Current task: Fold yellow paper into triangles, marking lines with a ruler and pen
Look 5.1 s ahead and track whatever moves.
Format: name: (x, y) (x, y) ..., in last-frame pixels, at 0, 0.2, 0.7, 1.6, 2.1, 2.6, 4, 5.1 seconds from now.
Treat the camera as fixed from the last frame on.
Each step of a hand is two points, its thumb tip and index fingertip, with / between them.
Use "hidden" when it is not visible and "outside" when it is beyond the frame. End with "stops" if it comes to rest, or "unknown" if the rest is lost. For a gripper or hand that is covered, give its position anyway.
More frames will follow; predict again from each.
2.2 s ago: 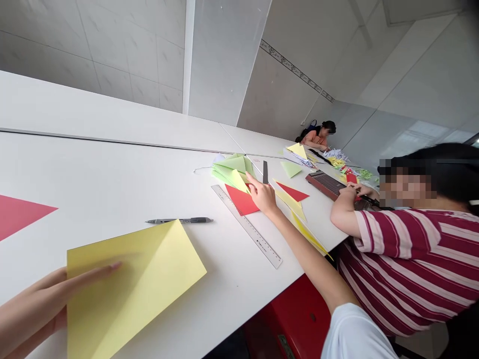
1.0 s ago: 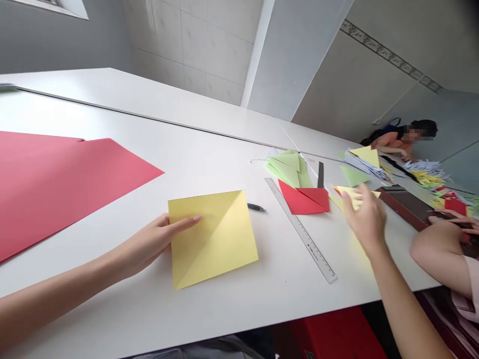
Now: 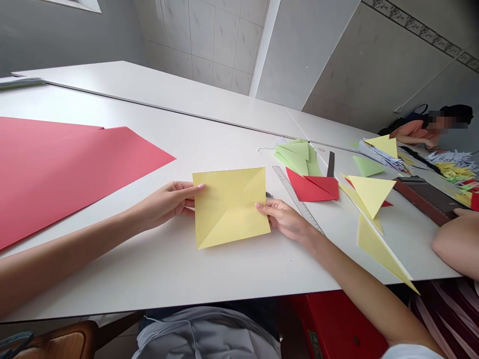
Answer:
creased yellow square paper: (231, 206) (233, 211) (234, 215) (232, 236) (229, 237) (252, 236) (243, 251) (248, 244)
left hand: (210, 188)/(220, 196) (207, 188)/(219, 199) (214, 202)/(210, 223) (232, 222)/(247, 227) (228, 220)/(220, 232) (224, 249)/(225, 247) (216, 259)/(244, 236) unknown
right hand: (255, 206)/(252, 216) (255, 207)/(248, 215) (254, 217)/(242, 206) (241, 219)/(234, 225) (258, 206)/(252, 211) (260, 230)/(271, 237) (266, 229)/(251, 221) (251, 292)/(242, 264)

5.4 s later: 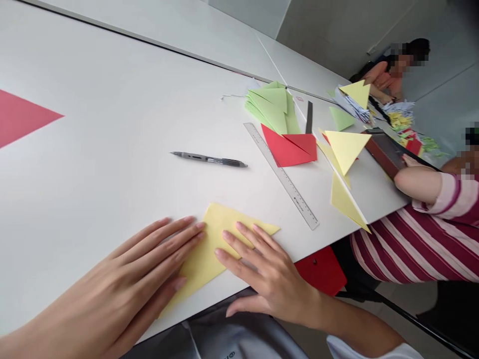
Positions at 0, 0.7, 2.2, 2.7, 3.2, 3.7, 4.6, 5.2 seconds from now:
creased yellow square paper: (211, 249) (220, 213) (185, 192) (182, 188) (186, 192) (186, 192) (184, 190) (187, 199)
right hand: (224, 312)/(219, 251) (243, 196)/(242, 209) (232, 236)/(220, 222) (241, 232)/(220, 214) (235, 230)/(225, 233) (237, 229)/(227, 240) (237, 216)/(249, 237) (223, 228)/(235, 237)

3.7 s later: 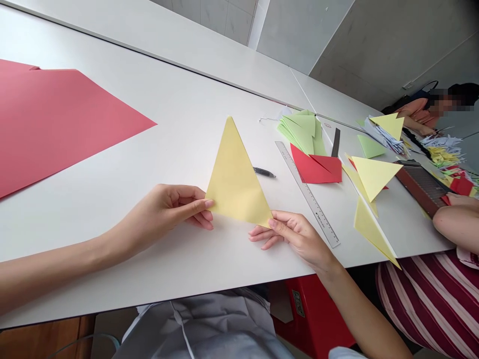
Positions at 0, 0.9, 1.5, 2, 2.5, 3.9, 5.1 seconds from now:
creased yellow square paper: (235, 182) (233, 181) (235, 188) (237, 195) (237, 195) (231, 182) (239, 191)
left hand: (220, 203)/(210, 219) (219, 205)/(210, 220) (224, 207)/(206, 223) (225, 218)/(204, 228) (226, 218)/(205, 230) (221, 207)/(209, 226) (222, 215)/(209, 230)
right hand: (268, 220)/(257, 229) (270, 209)/(275, 231) (257, 216)/(263, 229) (253, 226)/(255, 226) (252, 227)/(250, 223) (282, 224)/(265, 212) (259, 229)/(259, 246)

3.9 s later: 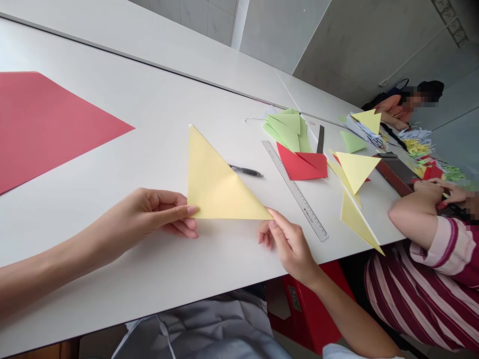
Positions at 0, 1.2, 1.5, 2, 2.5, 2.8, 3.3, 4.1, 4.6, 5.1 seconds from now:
creased yellow square paper: (216, 186) (225, 196) (226, 198) (225, 203) (227, 224) (231, 239) (233, 238) (232, 239) (225, 212) (210, 212)
left hand: (206, 212)/(194, 233) (208, 221)/(196, 237) (209, 223)/(194, 241) (210, 221)/(193, 240) (207, 236)/(185, 252) (211, 253)/(187, 271) (211, 255)/(185, 270) (211, 255)/(187, 269) (204, 233)/(189, 256) (195, 228)/(219, 231)
right hand: (270, 224)/(253, 213) (246, 232)/(248, 249) (256, 238)/(266, 257) (263, 243)/(273, 257) (245, 258)/(244, 254) (210, 231)/(211, 221) (214, 230)/(219, 227) (216, 228)/(218, 225) (213, 228)/(239, 153) (220, 249)/(221, 183)

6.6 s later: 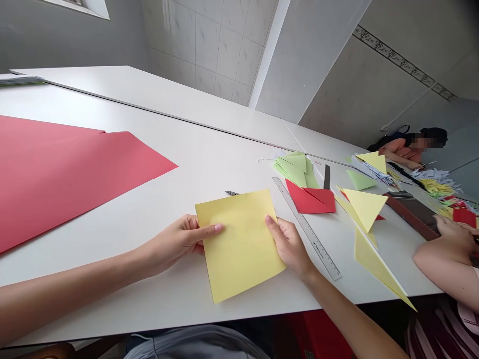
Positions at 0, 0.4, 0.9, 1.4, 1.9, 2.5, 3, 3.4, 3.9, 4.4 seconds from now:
creased yellow square paper: (239, 242) (250, 249) (249, 256) (244, 256) (228, 261) stops
clear plastic ruler: (306, 227) (306, 227) (306, 227) (306, 227) (312, 234) (317, 247) (262, 249) (263, 249) (272, 248) (275, 250)
black and grey pen: (233, 193) (233, 193) (233, 193) (233, 193) (233, 193) (233, 193) (233, 193) (233, 193) (251, 197) (274, 219)
folded red paper triangle: (304, 201) (304, 201) (304, 201) (304, 201) (312, 209) (306, 220) (308, 224) stops
left hand: (227, 229)/(234, 240) (217, 245)/(223, 208) (227, 293)/(238, 257) (234, 276)/(230, 247) (215, 271)/(251, 255) (223, 271)/(246, 252) (200, 274)/(241, 263) (197, 274)/(240, 268) (220, 265)/(234, 246) (215, 268)/(239, 238)
right hand: (266, 216)/(280, 236) (269, 226)/(283, 244) (269, 234)/(268, 240) (258, 249)/(259, 233) (315, 273)/(319, 241) (353, 295)/(331, 261) (313, 285)/(293, 266) (309, 278)/(290, 264) (255, 207)/(240, 198) (258, 239)/(260, 234)

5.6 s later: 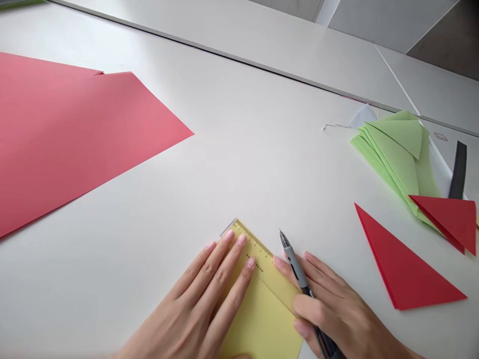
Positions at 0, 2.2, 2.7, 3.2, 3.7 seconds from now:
clear plastic ruler: (288, 293) (307, 304) (308, 310) stops
black and grey pen: (307, 294) (329, 309) (329, 321) stops
right hand: (305, 315)/(287, 314) (315, 304)/(313, 322) (315, 308)/(309, 328) (316, 309)/(313, 329) (316, 308)/(307, 325)

